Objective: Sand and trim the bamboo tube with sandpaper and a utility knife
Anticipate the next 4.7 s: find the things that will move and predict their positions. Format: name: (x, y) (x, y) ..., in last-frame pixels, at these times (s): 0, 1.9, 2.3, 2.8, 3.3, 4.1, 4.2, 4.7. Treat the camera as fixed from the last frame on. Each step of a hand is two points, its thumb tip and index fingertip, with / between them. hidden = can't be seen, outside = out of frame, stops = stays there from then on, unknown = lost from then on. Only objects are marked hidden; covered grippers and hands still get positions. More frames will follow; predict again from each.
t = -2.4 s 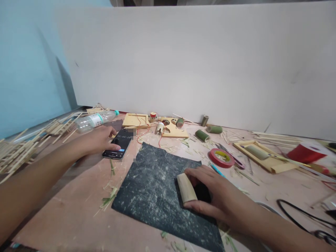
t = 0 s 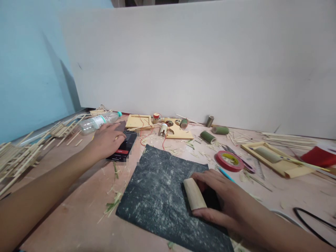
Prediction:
left hand: (123, 136)/(126, 139) (125, 130)/(125, 137) (124, 130)/(126, 136) (124, 128)/(126, 135) (126, 128)/(128, 130) (126, 130)/(127, 134) (126, 129)/(128, 134) (128, 129)/(131, 140)

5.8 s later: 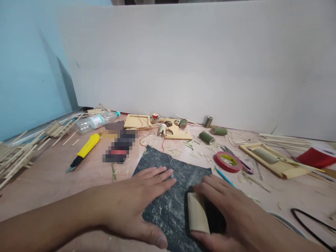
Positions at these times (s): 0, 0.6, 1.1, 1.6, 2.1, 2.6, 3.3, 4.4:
pale bamboo tube: (198, 213) (199, 189) (197, 208) (197, 218) (200, 207) (195, 185) (178, 215) (176, 210)
right hand: (194, 220)/(198, 200) (193, 212)/(199, 197) (194, 214)/(202, 198) (195, 217)/(205, 203) (200, 218)/(205, 200) (190, 200)/(199, 186) (180, 211)/(180, 191) (179, 202)/(176, 184)

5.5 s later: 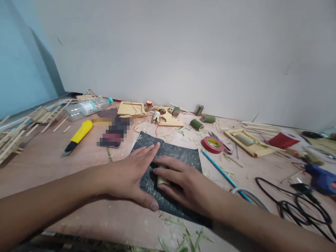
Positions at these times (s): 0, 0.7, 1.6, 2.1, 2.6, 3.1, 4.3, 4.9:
pale bamboo tube: (163, 180) (164, 177) (166, 181) (167, 183) (166, 177) (176, 161) (161, 174) (180, 151)
dark sandpaper sheet: (164, 175) (164, 169) (165, 172) (166, 171) (165, 172) (168, 172) (183, 184) (183, 184)
left hand: (155, 211)/(159, 145) (156, 207)/(158, 144) (157, 207)/(160, 146) (158, 208)/(159, 146) (161, 210)/(158, 147) (162, 202)/(158, 140) (160, 210)/(161, 147) (159, 210)/(159, 148)
right hand: (167, 171)/(158, 163) (166, 172)/(157, 170) (173, 172)/(163, 170) (173, 180)/(162, 177) (171, 178)/(160, 179) (173, 166)/(165, 151) (162, 176)/(156, 162) (177, 154)/(174, 143)

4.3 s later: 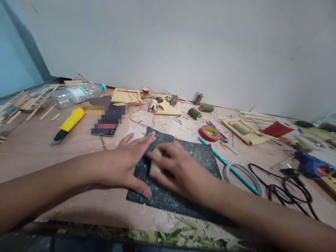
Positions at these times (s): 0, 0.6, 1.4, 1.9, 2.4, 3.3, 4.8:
pale bamboo tube: (155, 162) (176, 140) (146, 164) (162, 139) (168, 153) (172, 156) (157, 140)
left hand: (154, 197)/(156, 136) (153, 197)/(155, 137) (138, 190)/(147, 135) (137, 191)/(147, 135) (139, 191)/(145, 134) (142, 189)/(147, 135) (136, 191)/(146, 135)
right hand: (157, 165)/(151, 151) (173, 143)/(170, 132) (147, 161)/(143, 148) (159, 147)/(157, 135) (175, 162)/(162, 142) (175, 157)/(172, 144) (150, 155)/(147, 140)

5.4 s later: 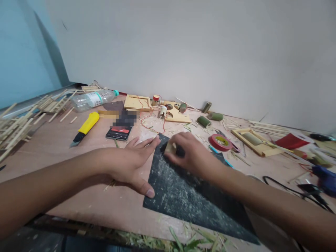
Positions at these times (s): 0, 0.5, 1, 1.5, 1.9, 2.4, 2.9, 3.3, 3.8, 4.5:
pale bamboo tube: (170, 149) (183, 145) (186, 160) (172, 173) (180, 153) (174, 164) (179, 162) (179, 153) (177, 165) (173, 189)
right hand: (164, 163)/(166, 160) (189, 135)/(175, 145) (192, 148)/(174, 153) (172, 178)/(168, 168) (176, 166)/(174, 158) (174, 176)/(172, 159) (177, 172)/(167, 155) (173, 170)/(165, 155) (176, 172)/(167, 160) (179, 181)/(170, 167)

